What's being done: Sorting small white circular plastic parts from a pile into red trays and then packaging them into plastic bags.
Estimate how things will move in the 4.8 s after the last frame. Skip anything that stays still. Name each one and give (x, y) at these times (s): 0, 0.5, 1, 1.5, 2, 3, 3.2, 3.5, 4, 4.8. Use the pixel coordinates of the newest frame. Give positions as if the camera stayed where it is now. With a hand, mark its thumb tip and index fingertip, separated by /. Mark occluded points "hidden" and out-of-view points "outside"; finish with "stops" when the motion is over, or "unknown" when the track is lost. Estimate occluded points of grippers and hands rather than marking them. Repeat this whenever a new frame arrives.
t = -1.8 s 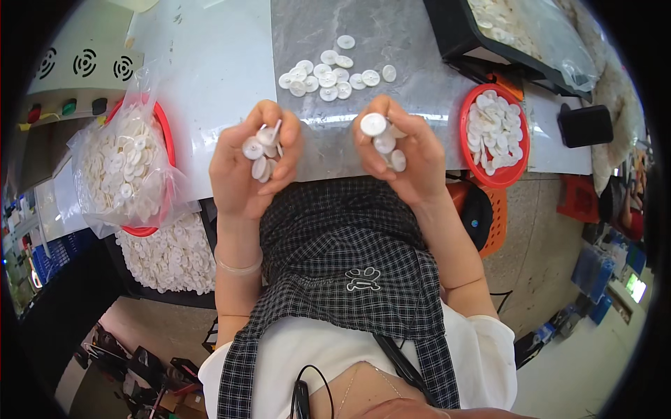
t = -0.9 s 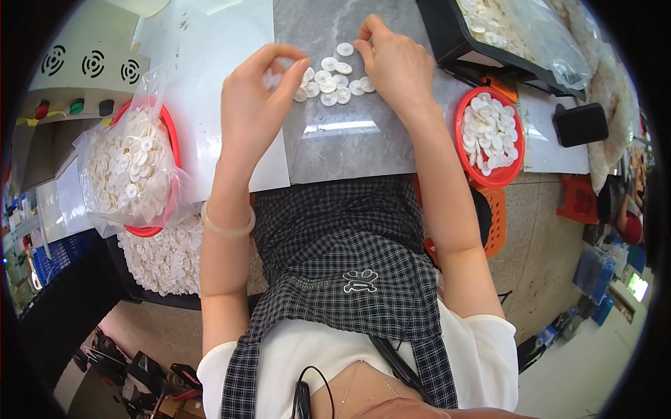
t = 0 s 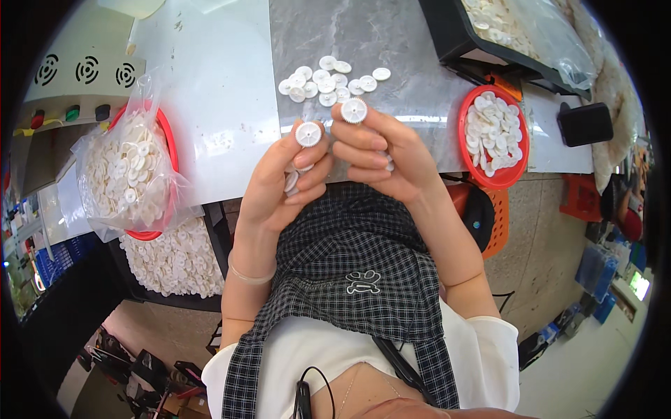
handful of white gears: (294, 178) (297, 188) (251, 179) (104, 197) hidden hidden hidden hidden hidden hidden
handful of white gears: (388, 163) (386, 178) (342, 143) hidden hidden hidden hidden hidden hidden hidden
white plastic gear: (354, 110) (353, 127) hidden hidden hidden hidden hidden hidden hidden hidden
white plastic gear: (308, 134) (310, 143) (261, 139) hidden hidden hidden hidden hidden hidden hidden
white plastic gear: hidden hidden hidden hidden hidden (311, 88) (312, 89) (307, 78) (319, 143) hidden
white plastic gear: hidden hidden hidden hidden hidden (335, 81) (332, 81) (371, 88) (387, 110) (408, 144)
left hand: (296, 122)/(316, 144) (297, 134)/(325, 144) (241, 130)/(255, 153) (74, 214)/(85, 187) (141, 162)/(148, 143) (294, 95)/(295, 80) (305, 90)/(302, 84) (308, 84)/(298, 84) (301, 140)/(331, 119) (361, 173)/(347, 154)
right hand: (362, 99)/(331, 115) (361, 113)/(334, 136) (341, 89)/(317, 118) (85, 139)/(98, 176) (241, 122)/(239, 121) (334, 86)/(337, 70) (334, 85)/(335, 71) (376, 90)/(369, 78) (376, 167)/(380, 152) (409, 140)/(392, 123)

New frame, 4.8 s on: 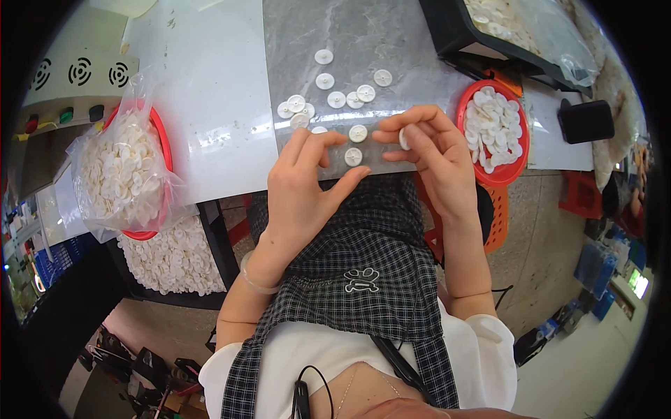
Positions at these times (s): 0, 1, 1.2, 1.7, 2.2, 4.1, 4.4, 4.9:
white plastic gear: hidden (317, 161) (320, 161) (318, 163) (261, 165) hidden hidden hidden
white plastic gear: (405, 138) (381, 133) (376, 132) (432, 148) hidden hidden hidden hidden
white plastic gear: (358, 133) (358, 133) (358, 133) (358, 133) (358, 134) (350, 120) (347, 133) (355, 132)
left hand: (357, 169)/(342, 149) (351, 171)/(330, 151) (355, 173)/(332, 153) (355, 175)/(330, 152) (303, 153)/(294, 144) (207, 81)/(179, 71) (133, 75)/(116, 72) (139, 66)/(138, 66)

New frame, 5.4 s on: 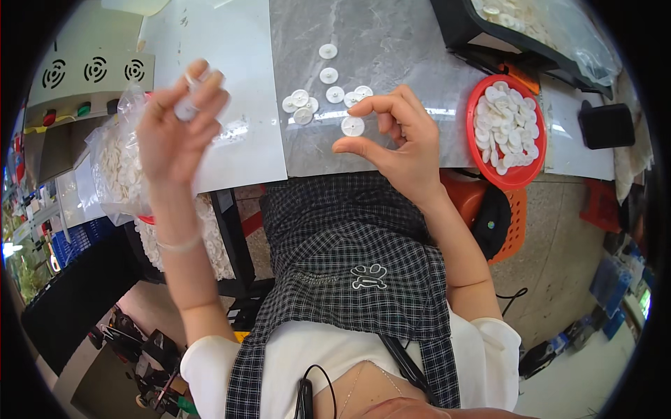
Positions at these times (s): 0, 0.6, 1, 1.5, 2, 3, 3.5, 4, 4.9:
white plastic gear: (352, 126) (410, 93) hidden hidden hidden hidden hidden hidden hidden
white plastic gear: (328, 51) (328, 51) (328, 51) (328, 51) (328, 51) (328, 51) (328, 51) (328, 53) (369, 95)
white plastic gear: (329, 75) (329, 75) (329, 75) (329, 75) (329, 75) (358, 72) (367, 60) hidden hidden
white plastic gear: (363, 93) (363, 93) (363, 93) (360, 105) (390, 88) hidden hidden hidden hidden
white plastic gear: (303, 115) (303, 115) (303, 115) (303, 115) (303, 115) (307, 120) (279, 130) (297, 141) (294, 142)
left hand: (183, 83)/(199, 74) (281, 125)/(272, 109) (285, 122)/(276, 104) unknown
right hand: (339, 145)/(357, 113) (428, 85)/(423, 82) (373, 110)/(374, 84) (367, 121)/(361, 91) (356, 91)/(351, 75) (369, 69)/(349, 78) (377, 33)/(354, 46) (329, 56)/(339, 47) (381, 83)/(365, 102)

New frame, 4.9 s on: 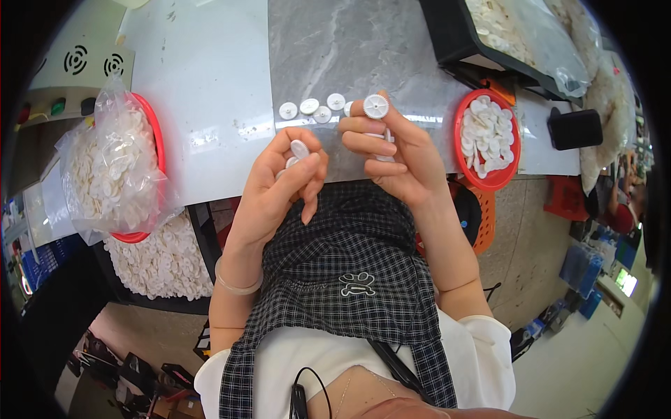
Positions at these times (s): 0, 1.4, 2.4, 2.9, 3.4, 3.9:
white plastic gear: (349, 109) (347, 110) (367, 110) (388, 117) hidden hidden
white plastic gear: (309, 106) (309, 106) (317, 133) (322, 146) (318, 145) hidden
left hand: (311, 153)/(322, 147) (311, 113)/(299, 99) (323, 140)/(328, 121) (337, 160)/(333, 135) (328, 157)/(332, 136) (308, 132)/(297, 106)
right hand: (384, 94)/(372, 112) (354, 117)/(361, 108) (377, 106)/(358, 115) (406, 104)/(380, 108) (378, 106)/(357, 117) (468, 118)/(468, 112)

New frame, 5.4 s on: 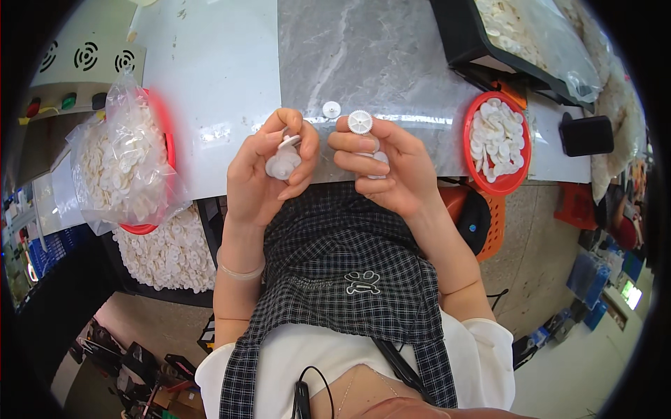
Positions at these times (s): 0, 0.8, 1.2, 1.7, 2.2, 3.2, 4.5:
large clear bag of white gears: (124, 162) (124, 162) (124, 162) (124, 162) (124, 162) (124, 162) (147, 119)
left hand: (274, 126)/(296, 133) (337, 111)/(328, 102) (320, 123)/(342, 126) (320, 120)/(338, 130) (309, 108)/(330, 116) (97, 223)/(93, 218) (56, 121)/(51, 123)
right hand: (369, 117)/(353, 130) (421, 111)/(392, 132) (415, 113)/(388, 129) (408, 114)/(383, 133) (402, 100)/(370, 114) (69, 155)/(87, 179) outside

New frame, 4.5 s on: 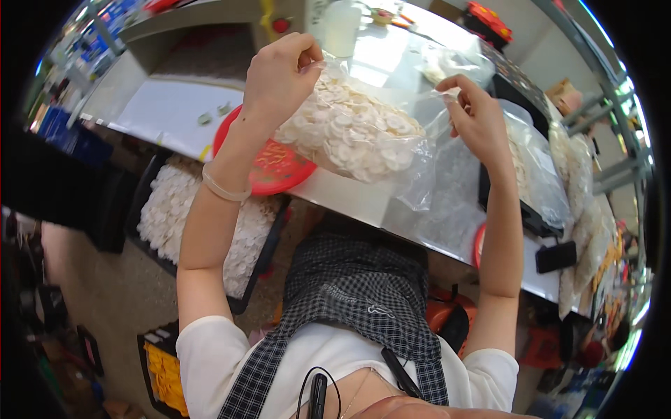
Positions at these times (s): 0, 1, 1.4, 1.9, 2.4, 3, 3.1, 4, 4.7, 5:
large clear bag of white gears: (351, 131) (379, 119) stops
small red tray: (481, 246) (481, 246) (490, 252) (489, 261) (492, 230) (492, 155) (488, 148) (510, 229) (469, 227) (469, 227)
small clear bag of white gears: (455, 65) (472, 88) (494, 147) (489, 155) (474, 157) (478, 152) (478, 146) (466, 124) (463, 128) (455, 121)
batch of white gears: (494, 248) (494, 248) (494, 250) (492, 258) (495, 225) (484, 149) hidden hidden hidden hidden
left hand: (315, 65)/(312, 61) (464, 73)/(464, 57) (464, 151)/(471, 151) (465, 145)/(474, 130) (461, 149)/(449, 122) (469, 147)/(463, 133) (466, 142)/(458, 128) (457, 92)/(459, 92) (442, 98)/(442, 88) (377, 104)/(379, 93)
right hand: (447, 99)/(441, 92) (519, 271)/(518, 274) (499, 275)/(496, 276) (501, 281)/(500, 276) (517, 247)/(511, 239) (505, 140)/(509, 146) (500, 123)/(501, 120) (537, 222)/(535, 214) (466, 136)/(476, 86) (463, 102)/(462, 84)

